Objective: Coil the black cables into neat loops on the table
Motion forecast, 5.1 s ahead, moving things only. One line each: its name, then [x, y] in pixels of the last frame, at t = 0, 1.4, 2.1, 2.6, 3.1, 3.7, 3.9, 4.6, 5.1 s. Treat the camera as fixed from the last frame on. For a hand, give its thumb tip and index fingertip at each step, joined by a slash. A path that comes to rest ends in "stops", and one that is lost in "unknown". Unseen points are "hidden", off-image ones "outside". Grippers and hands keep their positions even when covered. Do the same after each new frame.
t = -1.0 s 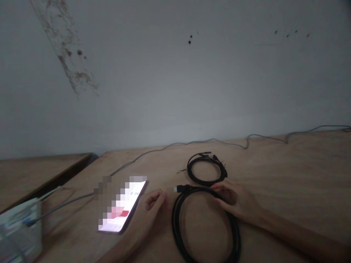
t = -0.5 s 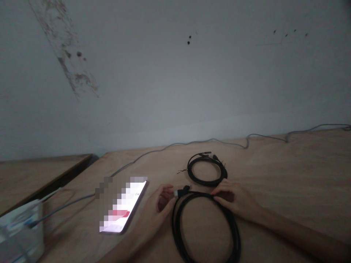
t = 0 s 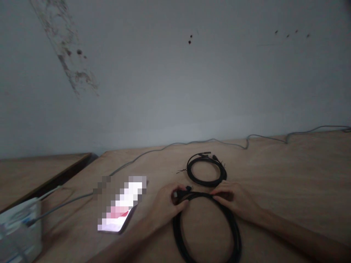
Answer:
coiled black cable: [207, 229] [197, 232] stops
left hand: [186, 202]/[187, 190] [181, 200]/[181, 198] stops
right hand: [214, 196]/[209, 197] [211, 198]/[208, 199] [214, 197]/[207, 201] [215, 196]/[208, 199] [212, 196]/[211, 194] [214, 199]/[211, 197] [214, 200]/[211, 198] [216, 205]/[220, 203] [210, 197]/[207, 196]

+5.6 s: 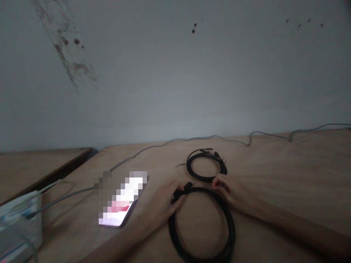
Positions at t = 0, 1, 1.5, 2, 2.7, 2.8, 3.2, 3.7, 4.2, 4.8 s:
coiled black cable: [202, 226] [198, 224] [190, 216] [193, 220] [192, 230] [190, 230] [188, 224] [189, 228] [195, 230] [196, 229]
black twist tie: [214, 188] [223, 188] [226, 192] [228, 190] hidden hidden hidden hidden hidden hidden
black twist tie: hidden hidden hidden hidden hidden hidden [213, 203] [212, 205] [207, 196] [207, 194]
left hand: [184, 196]/[185, 193] [179, 195]/[174, 196] [167, 200]/[164, 203] [177, 196]/[175, 195] [178, 202]/[176, 201] [174, 201]/[173, 199] [175, 202]/[167, 199] [180, 193]/[175, 194] [180, 195]/[171, 200] [182, 195]/[177, 198]
right hand: [216, 187]/[214, 190] [229, 184]/[224, 187] [229, 189]/[230, 188] [231, 188]/[231, 190] [228, 187]/[226, 190] [228, 187]/[226, 190] [229, 188]/[227, 190] [236, 195]/[227, 192] [229, 190]/[222, 188] [208, 193]/[209, 196]

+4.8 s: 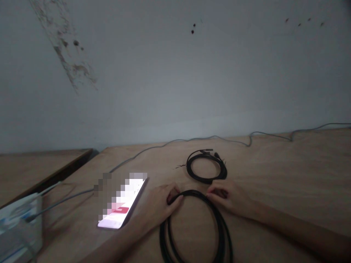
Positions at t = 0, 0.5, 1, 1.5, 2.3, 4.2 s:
black twist tie: [207, 195] [207, 194] hidden hidden [210, 195] [216, 187]
right hand: [208, 195]/[209, 198] [207, 192]/[212, 198] [214, 202]/[206, 198] [212, 197]/[208, 198] [208, 193]/[214, 198] [225, 187]/[219, 188]

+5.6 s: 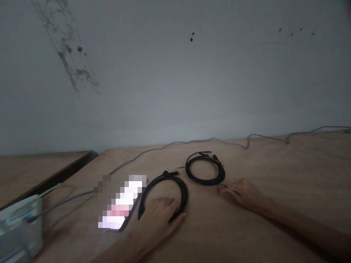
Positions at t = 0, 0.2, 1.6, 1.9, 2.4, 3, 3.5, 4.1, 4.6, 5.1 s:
coiled black cable: [163, 200] [163, 200] [165, 192] stops
coiled black cable: [205, 170] [205, 170] [204, 171] [204, 171] [204, 170] [205, 181] [206, 183] [206, 179] [201, 198] [200, 205]
black twist tie: [220, 188] [220, 189] hidden hidden hidden hidden hidden hidden [237, 192] hidden
left hand: [183, 216]/[176, 218] [182, 216]/[176, 213] [178, 213]/[164, 232] [178, 216]/[164, 230] [177, 214]/[164, 233] [179, 218]/[163, 232] [179, 214]/[164, 225] [173, 204]/[159, 219] [166, 194]/[161, 209] [180, 207]/[173, 197]
right hand: [223, 188]/[230, 198] [223, 187]/[230, 198] [221, 184]/[213, 178] [209, 186]/[204, 181] [210, 180]/[204, 179] [216, 196]/[209, 194] [209, 203]/[203, 196] [215, 194]/[207, 193] [223, 225]/[213, 224] [230, 200]/[217, 195]

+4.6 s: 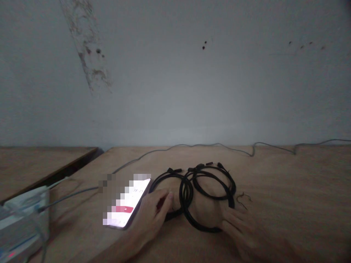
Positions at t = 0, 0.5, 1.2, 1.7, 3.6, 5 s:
coiled black cable: [206, 202] [206, 209] [204, 208] [214, 230] [219, 238] [220, 245]
left hand: [172, 194]/[166, 209] [185, 209]/[178, 198] [184, 206]/[178, 201] [186, 223]/[181, 212] [181, 207]/[187, 200] [188, 219]/[191, 203]
right hand: [229, 231]/[218, 229] [238, 206]/[224, 200] [230, 192]/[223, 193] [227, 191]/[222, 191] [227, 209]/[224, 203] [231, 223]/[237, 220]

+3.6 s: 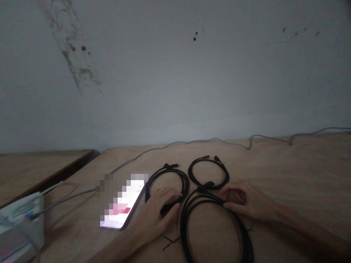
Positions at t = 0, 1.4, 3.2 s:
coiled black cable: [216, 233] [217, 240] [216, 235]
left hand: [178, 205]/[184, 197] [184, 217]/[188, 200] [173, 204]/[184, 195]
right hand: [223, 203]/[221, 198] [227, 218]/[233, 214] [224, 208]/[221, 204]

